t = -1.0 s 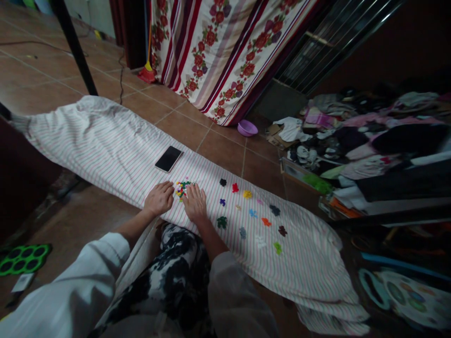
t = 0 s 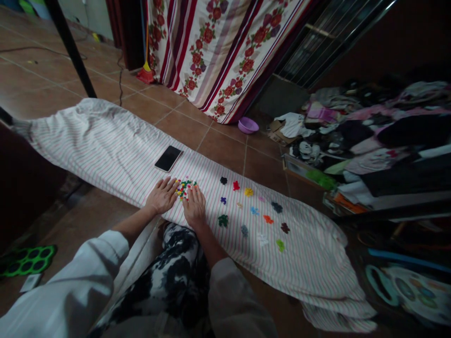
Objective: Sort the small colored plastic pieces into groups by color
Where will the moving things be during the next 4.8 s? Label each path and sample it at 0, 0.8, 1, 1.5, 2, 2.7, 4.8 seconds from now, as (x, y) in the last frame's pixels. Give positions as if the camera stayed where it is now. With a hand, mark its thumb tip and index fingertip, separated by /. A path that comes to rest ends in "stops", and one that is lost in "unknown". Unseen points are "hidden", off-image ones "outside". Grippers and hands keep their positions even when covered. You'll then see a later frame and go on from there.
small brown plastic piece: hidden hidden hidden (193, 198) (197, 206) (208, 215) hidden
left hand: (176, 194)/(180, 184) (176, 195)/(180, 185) (176, 195)/(179, 185) (177, 196)/(179, 185) (178, 203)/(178, 187) (197, 220)/(202, 208) unknown
right hand: (184, 199)/(187, 189) (183, 186)/(181, 186) (183, 185)/(182, 186) (194, 198)/(192, 196) (197, 209)/(194, 205) (208, 217)/(205, 212) unknown

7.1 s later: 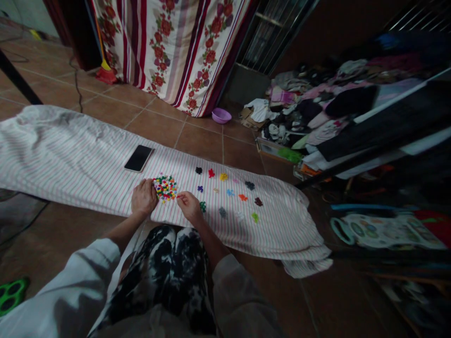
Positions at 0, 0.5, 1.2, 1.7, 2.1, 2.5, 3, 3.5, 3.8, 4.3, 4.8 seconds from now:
small red plastic piece: (178, 197) (214, 175) (211, 172) hidden hidden hidden hidden hidden hidden hidden hidden
small orange plastic piece: hidden hidden hidden hidden hidden (172, 197) (175, 196) (237, 194) (246, 197) (245, 197) (241, 197)
right hand: (178, 199)/(177, 198) (215, 176)/(213, 174) (212, 174)/(209, 173) (209, 172)/(204, 170) (177, 196)/(174, 195) (171, 200)/(170, 200) (176, 198)/(173, 196) (238, 194)/(236, 192) (249, 197)/(245, 195) (249, 198)/(243, 196) (248, 192)/(244, 187)

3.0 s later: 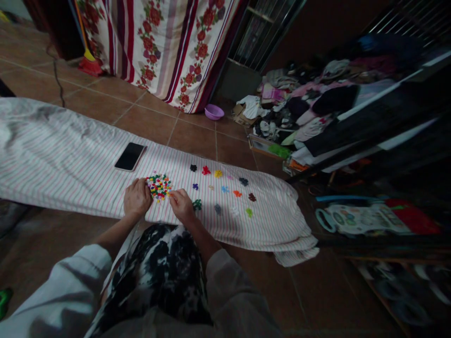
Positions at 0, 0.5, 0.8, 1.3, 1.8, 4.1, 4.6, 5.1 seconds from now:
small orange plastic piece: (169, 194) (232, 190) (240, 193) (239, 193) (236, 193) hidden hidden hidden
right hand: (171, 197)/(167, 195) (233, 190)/(230, 188) (243, 192)/(239, 191) (243, 194)/(237, 192) (242, 188)/(238, 183) (219, 175)/(218, 175) (223, 179)/(221, 176) (218, 176)/(217, 173)

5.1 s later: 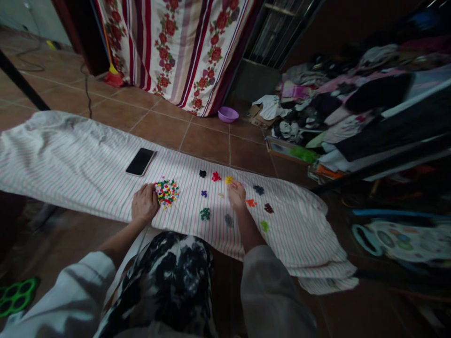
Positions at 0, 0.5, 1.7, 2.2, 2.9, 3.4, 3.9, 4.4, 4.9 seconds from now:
small yellow plastic piece: hidden hidden (176, 201) (179, 195) (214, 189) (235, 186) (235, 183) (234, 182) hidden
right hand: (228, 183)/(228, 180) (180, 199)/(177, 197) (178, 203)/(176, 201) (182, 201)/(177, 197) unknown

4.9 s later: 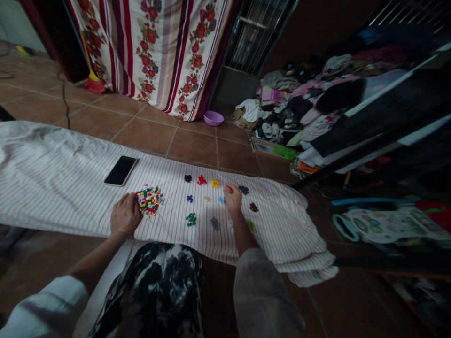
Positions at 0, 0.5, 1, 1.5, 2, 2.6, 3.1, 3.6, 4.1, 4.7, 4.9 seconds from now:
small pink plastic piece: hidden hidden hidden hidden (151, 210) (155, 205) (177, 202) (221, 189) (229, 186) stops
right hand: (227, 190)/(223, 186) (190, 207)/(184, 203) (161, 213)/(154, 208) (156, 213)/(152, 212) (153, 212)/(149, 210) (156, 209)/(154, 207) (178, 206)/(175, 202) (222, 192)/(218, 187) (230, 188)/(228, 184) stops

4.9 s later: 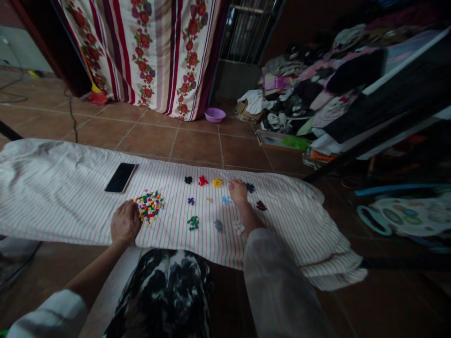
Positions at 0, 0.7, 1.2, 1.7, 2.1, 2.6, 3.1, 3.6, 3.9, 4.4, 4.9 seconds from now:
small pale plastic piece: hidden hidden hidden hidden hidden (140, 203) (159, 198) (170, 199) (176, 200) (193, 198) (217, 189)
right hand: (231, 186)/(227, 183) (230, 184)/(225, 180) (184, 196)/(178, 194) (155, 208)/(150, 208) (142, 206)/(141, 204) (141, 204)/(141, 203) (159, 200)/(157, 198) (170, 203)/(168, 201) (175, 201)/(173, 201) (195, 201)/(191, 198) (220, 195)/(216, 190)

